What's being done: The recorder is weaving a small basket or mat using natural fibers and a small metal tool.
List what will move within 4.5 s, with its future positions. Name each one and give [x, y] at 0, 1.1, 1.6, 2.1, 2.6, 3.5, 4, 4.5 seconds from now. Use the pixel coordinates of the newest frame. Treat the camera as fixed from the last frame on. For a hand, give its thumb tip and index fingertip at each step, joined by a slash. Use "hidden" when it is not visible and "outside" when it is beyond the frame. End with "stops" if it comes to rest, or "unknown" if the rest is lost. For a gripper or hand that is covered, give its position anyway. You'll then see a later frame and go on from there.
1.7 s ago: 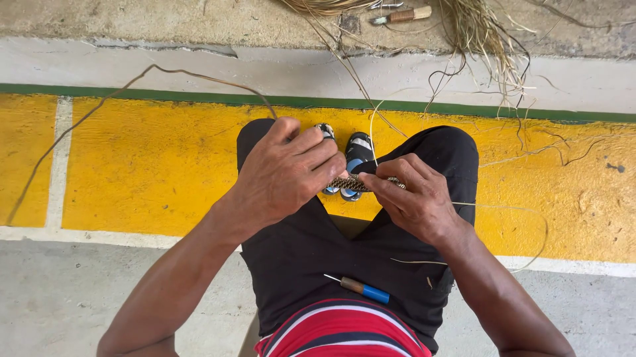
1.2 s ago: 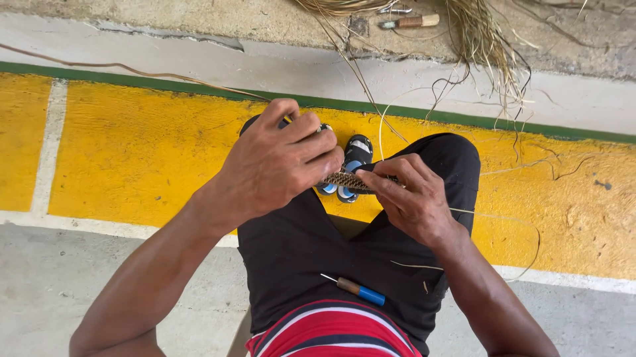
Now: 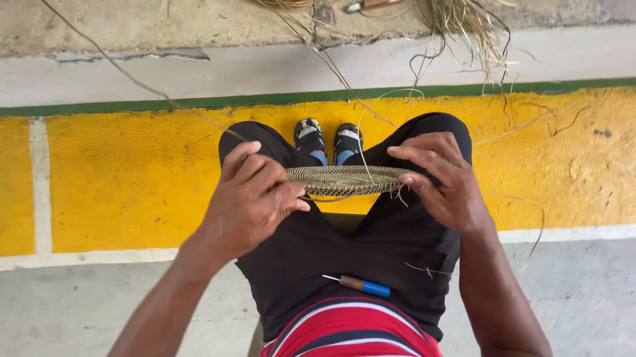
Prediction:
round woven fiber basket: [343, 180] [348, 177] [342, 179] [349, 173] [346, 157] [341, 151] stops
pale fiber strand: [361, 149] [343, 148] [346, 150] [347, 142] [347, 82] [425, 173] [400, 103] [393, 135]
left hand: [305, 210]/[301, 190] [335, 211]/[328, 196] [337, 201]/[334, 183] [339, 183]/[343, 173] [357, 146]/[364, 131] [361, 133]/[378, 119] [352, 134]/[373, 118] [352, 134]/[377, 119]
right hand: [395, 182]/[392, 153] [376, 206]/[373, 191] [376, 207]/[370, 185] [378, 158]/[370, 153] [389, 123]/[380, 118] [443, 208]/[440, 196] [382, 138]/[392, 132] [370, 140]/[377, 129]

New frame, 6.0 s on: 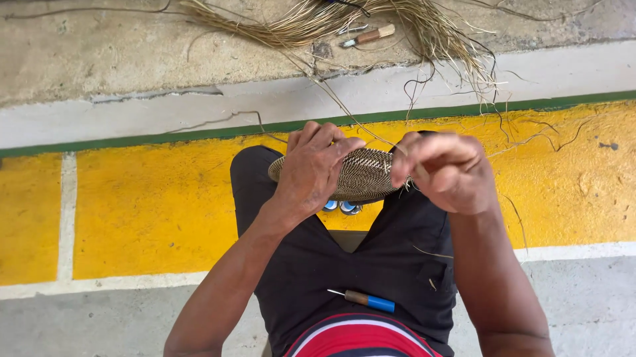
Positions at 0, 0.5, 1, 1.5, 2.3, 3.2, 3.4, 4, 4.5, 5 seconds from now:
pale fiber strand: [397, 149] [390, 127] [378, 166] [353, 126] [374, 137] [384, 139] [370, 160] [358, 126] [346, 99] [365, 156]
right hand: [436, 179]/[413, 166] [374, 160]/[380, 151] [374, 171]/[369, 159] [398, 59]/[391, 69] [403, 119]/[394, 126] [365, 157]/[370, 152] [373, 167]/[371, 152] [392, 59]/[392, 71] [348, 97]/[369, 109] [372, 182]/[373, 159]

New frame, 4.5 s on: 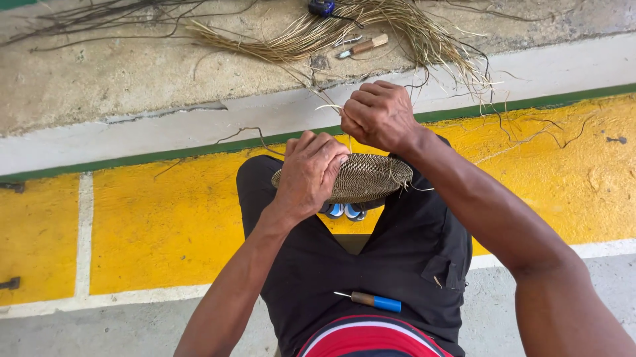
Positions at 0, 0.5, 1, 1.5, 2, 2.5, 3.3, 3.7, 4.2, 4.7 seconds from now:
pale fiber strand: [338, 109] [359, 163] [374, 139] [374, 147] [375, 147] [372, 154] [370, 178] [366, 179] [368, 174] [342, 121]
left hand: [346, 158]/[345, 154] [335, 166]/[353, 149] [337, 164]/[352, 147] [336, 166]/[353, 145] [340, 164]/[354, 147] [339, 165]/[354, 144] [341, 181]/[356, 162] [345, 178]/[341, 172] [347, 175]/[351, 165] [349, 162]/[352, 152]
right hand: [339, 108]/[360, 117] [367, 186]/[367, 165] [371, 154]/[371, 146] [366, 159]/[371, 153] [366, 159]/[372, 153] [359, 163]/[360, 158] [366, 148]/[354, 144] [361, 147]/[350, 145] [361, 162]/[361, 163] [358, 141]/[346, 139]

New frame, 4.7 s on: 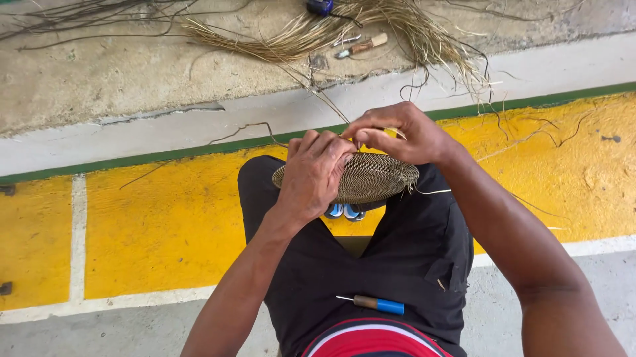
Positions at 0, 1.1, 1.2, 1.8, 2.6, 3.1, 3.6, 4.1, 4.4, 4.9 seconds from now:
round woven fiber basket: [347, 178] [340, 204] [342, 205] [339, 208] [343, 204] [339, 188] [337, 185] [338, 185] [344, 187] [344, 184]
pale fiber strand: [343, 117] [360, 181] [356, 185] [356, 185] [358, 201] [382, 184] [387, 159] [379, 167] [376, 180] [370, 140]
left hand: [349, 159]/[353, 148] [329, 229]/[331, 215] [334, 228]/[331, 215] [351, 227]/[329, 212] [351, 217]/[350, 206] [348, 180]/[368, 164] [348, 168]/[366, 153] [351, 169]/[369, 154] [354, 180]/[375, 167] [354, 163]/[361, 148]
right hand: [359, 137]/[347, 134] [377, 229]/[372, 217] [375, 231]/[372, 218] [373, 229]/[369, 219] [363, 190]/[361, 187] [409, 213]/[400, 200] [377, 175]/[385, 169] [369, 172]/[375, 167] [380, 160]/[373, 154] [383, 113]/[377, 113]

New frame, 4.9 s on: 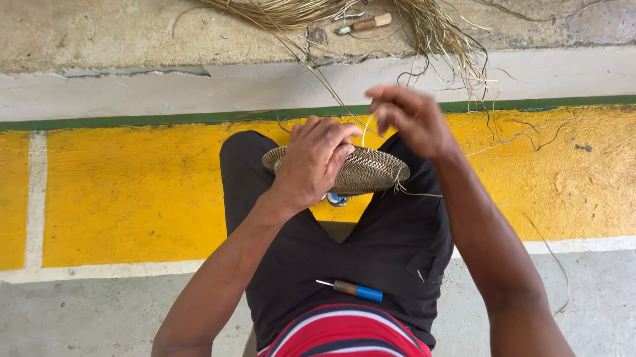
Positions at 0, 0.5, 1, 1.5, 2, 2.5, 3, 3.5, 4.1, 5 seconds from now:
pale fiber strand: [366, 129] [360, 130] [369, 150] [380, 139] [383, 149] [377, 150] [371, 149] [371, 151] [368, 147] [362, 142]
right hand: [383, 103]/[376, 102] [360, 104]/[375, 111] [372, 164]/[374, 157] [372, 149]/[379, 142] [371, 148]/[379, 142] [379, 158]/[386, 147] [370, 155]/[380, 149] [370, 157]/[377, 153] [369, 151]/[376, 149] [362, 154]/[366, 149]

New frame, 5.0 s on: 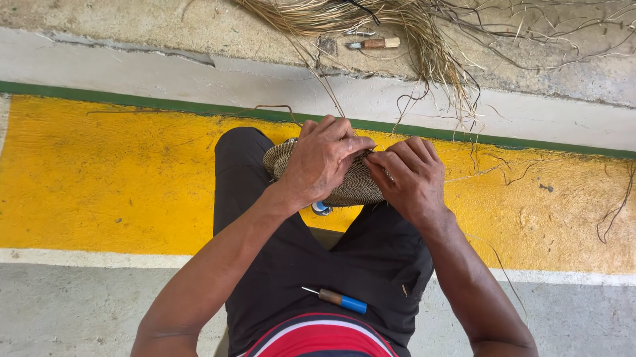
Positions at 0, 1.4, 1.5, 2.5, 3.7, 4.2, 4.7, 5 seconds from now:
awl with blue and brown handle: [338, 298] [338, 298] [338, 298] [378, 221] [375, 211] [377, 217] [375, 210] [380, 216]
pale fiber strand: [370, 152] [377, 161] [378, 161] [389, 174] stops
left hand: [356, 158]/[373, 144] [364, 152]/[360, 146] [361, 148]/[357, 143] [360, 183]/[352, 169] [362, 180]/[355, 161] [360, 186]/[352, 171] [360, 186]/[346, 169] [361, 188]/[346, 170]
right hand: [368, 163]/[374, 159] [362, 200]/[368, 194] [357, 240]/[363, 231] [371, 227]/[380, 195] [369, 220]/[370, 189] stops

